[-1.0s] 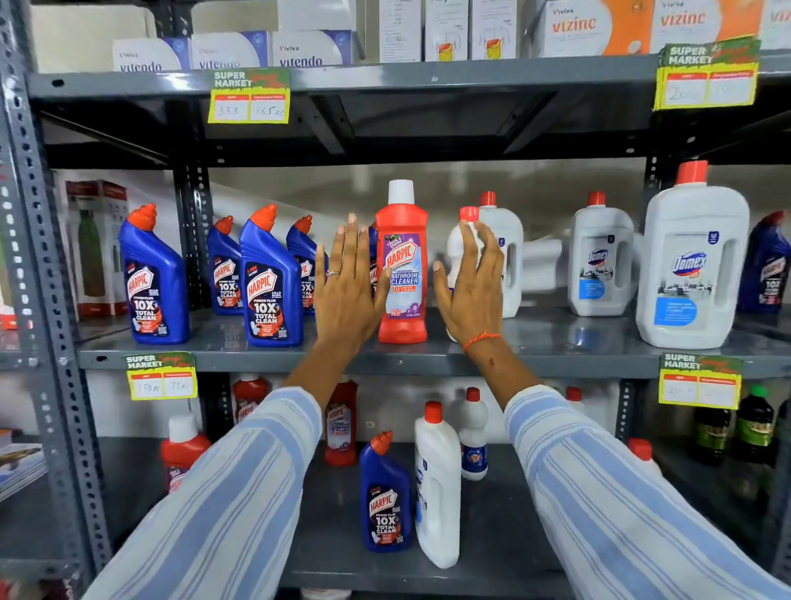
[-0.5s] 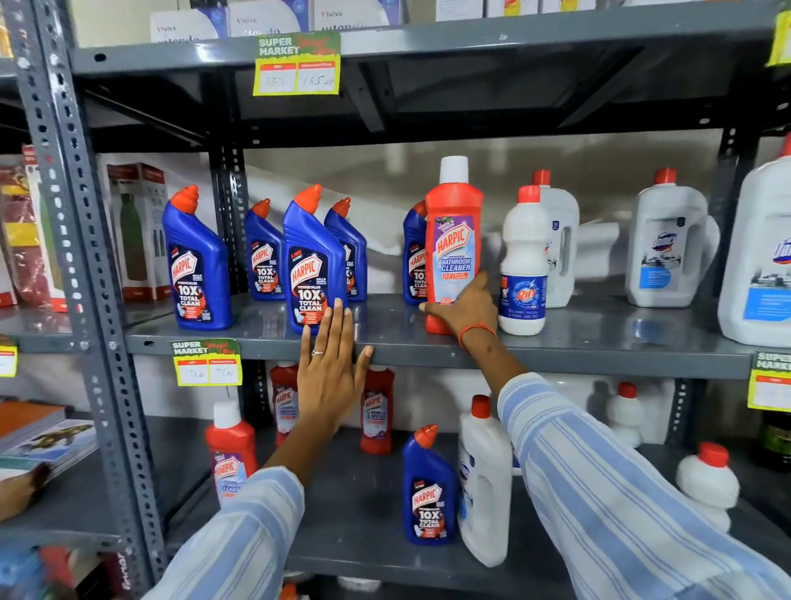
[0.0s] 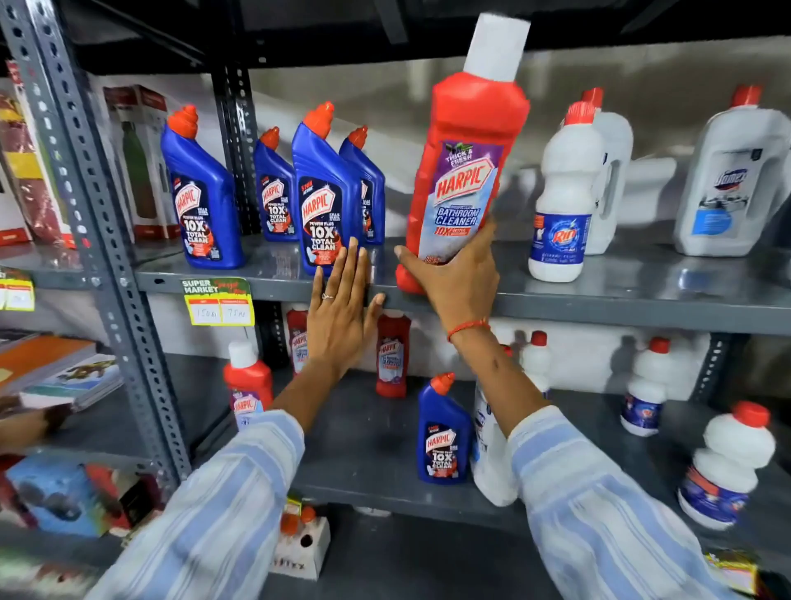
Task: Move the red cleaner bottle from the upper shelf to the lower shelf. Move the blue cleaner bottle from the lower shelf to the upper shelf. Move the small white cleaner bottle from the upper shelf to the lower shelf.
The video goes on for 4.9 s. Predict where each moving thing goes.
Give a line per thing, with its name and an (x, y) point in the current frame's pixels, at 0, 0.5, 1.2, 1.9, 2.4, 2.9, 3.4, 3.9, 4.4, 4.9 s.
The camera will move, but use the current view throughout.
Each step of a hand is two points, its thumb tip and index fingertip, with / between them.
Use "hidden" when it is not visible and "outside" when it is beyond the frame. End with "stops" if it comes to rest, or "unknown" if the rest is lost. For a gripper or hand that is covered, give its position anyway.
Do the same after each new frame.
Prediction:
red Harpic bathroom cleaner bottle: (462, 171) (399, 361) (369, 416) stops
blue Harpic toilet cleaner bottle: (442, 434) (442, 434) (442, 434) (427, 431) (435, 427) (472, 333) (466, 195) (458, 197) (455, 204) (455, 204)
left hand: (377, 287)/(356, 249) (341, 298)/(320, 258) (342, 301)/(325, 262) (389, 318)/(365, 276) (407, 317)/(389, 275) (405, 318)/(387, 274) (406, 315)/(388, 274) (406, 314)/(386, 274) (463, 304)/(437, 259) (546, 297)/(513, 260)
right hand: (395, 246)/(473, 220) (346, 410)/(425, 381) (335, 452)/(390, 438) (397, 451)/(458, 441) (403, 451)/(460, 438) (410, 341)/(501, 318) (426, 210)/(462, 238) (411, 215)/(479, 220) (479, 230)/(537, 211) (533, 253)/(573, 229)

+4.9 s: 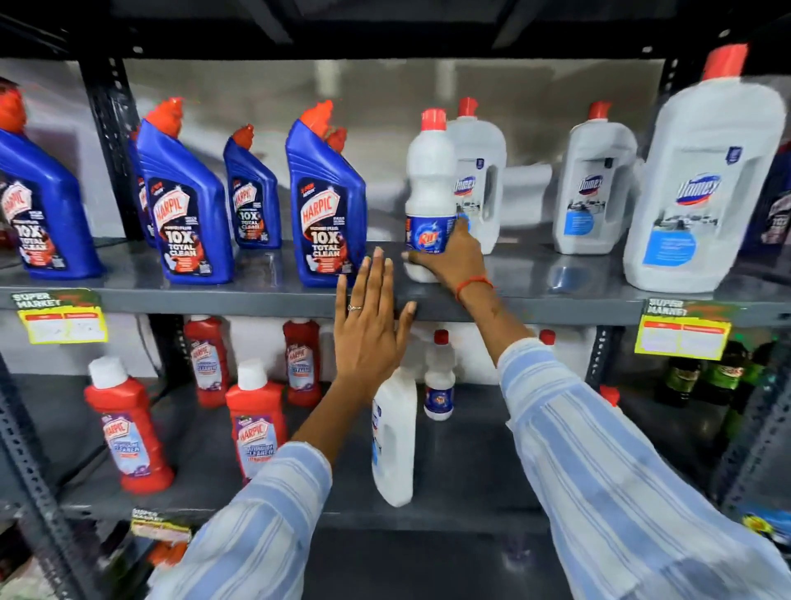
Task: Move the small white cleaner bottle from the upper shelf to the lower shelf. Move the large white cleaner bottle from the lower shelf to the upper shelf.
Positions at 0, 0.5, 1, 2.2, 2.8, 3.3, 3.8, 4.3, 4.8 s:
small white Rin bottle: (430, 198) (507, 253) (464, 434) (454, 438) stops
large white Domex bottle: (393, 433) (393, 433) (393, 433) (395, 424) (389, 435) (390, 429) (462, 393) (516, 165) (500, 182)
right hand: (404, 254)/(445, 230) (448, 327)/(503, 291) (437, 474)/(468, 441) (382, 458)/(408, 438) (398, 474)/(422, 447) (342, 435)/(392, 425) (402, 403)/(484, 368) (457, 180)/(540, 159) (455, 194)/(537, 158)

